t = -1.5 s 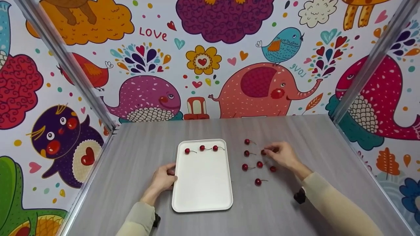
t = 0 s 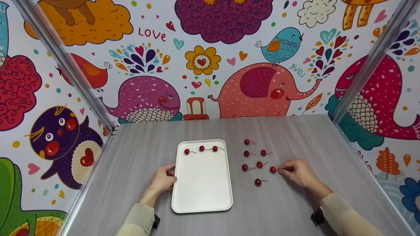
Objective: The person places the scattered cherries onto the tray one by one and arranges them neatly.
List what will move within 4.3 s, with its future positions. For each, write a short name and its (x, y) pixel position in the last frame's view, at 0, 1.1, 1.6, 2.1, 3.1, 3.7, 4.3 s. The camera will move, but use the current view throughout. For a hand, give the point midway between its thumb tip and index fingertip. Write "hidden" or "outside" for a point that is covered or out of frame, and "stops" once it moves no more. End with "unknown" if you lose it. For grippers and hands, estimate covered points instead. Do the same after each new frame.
red cherry with stem: (273, 170) (250, 160) (231, 156) (216, 154) (193, 157) (185, 164) (186, 163)
right hand: (278, 174) (255, 164) (236, 161) (222, 158) (199, 161) (191, 166) (192, 164)

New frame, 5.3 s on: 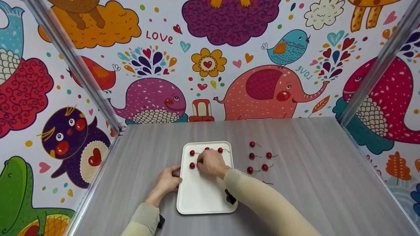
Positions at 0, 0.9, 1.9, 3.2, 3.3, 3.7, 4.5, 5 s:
right hand: (198, 166) (196, 167) (214, 161) (263, 171) (266, 175) (267, 187) stops

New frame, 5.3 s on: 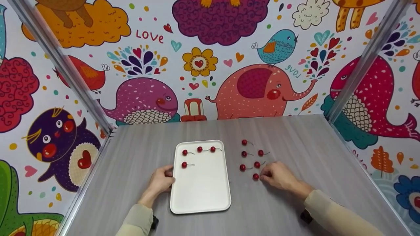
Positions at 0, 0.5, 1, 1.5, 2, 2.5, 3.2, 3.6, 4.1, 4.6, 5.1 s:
red cherry with stem: (256, 177) (247, 169) (233, 164) (220, 161) (211, 159) (202, 161) stops
right hand: (260, 180) (252, 173) (238, 168) (225, 165) (215, 163) (208, 164) (204, 164) (204, 164) (205, 164) (207, 162) (217, 159)

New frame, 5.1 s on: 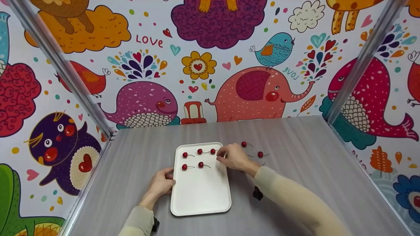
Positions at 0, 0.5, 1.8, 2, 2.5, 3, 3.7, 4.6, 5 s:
red cherry with stem: (257, 166) (257, 166) (257, 166) (257, 166) (255, 167) (254, 164) (252, 156) (230, 157) (218, 161)
right hand: (217, 161) (230, 160) (265, 166) (264, 166) (262, 167) (263, 168) (262, 161) (239, 160) (227, 162)

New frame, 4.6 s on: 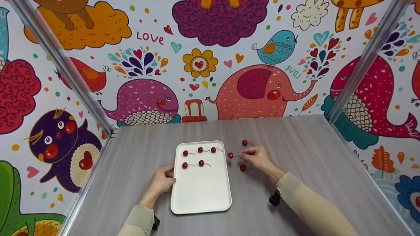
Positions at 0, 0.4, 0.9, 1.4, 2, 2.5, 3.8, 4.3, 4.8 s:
red cherry with stem: (230, 155) (219, 159) (214, 162) stops
right hand: (239, 158) (227, 160) (222, 162) (222, 163) (223, 161) (228, 160) (261, 155) (267, 157) (265, 158)

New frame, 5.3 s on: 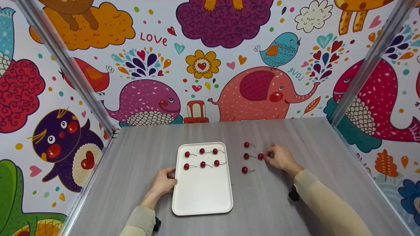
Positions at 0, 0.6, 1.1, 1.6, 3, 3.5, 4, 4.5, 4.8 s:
red cherry with stem: (261, 157) (259, 158) (263, 157) (267, 158) (244, 157) (229, 165) (214, 170) (201, 173) (195, 174)
right hand: (264, 160) (263, 162) (269, 162) (273, 164) (250, 161) (236, 170) (221, 174) (207, 177) (201, 178)

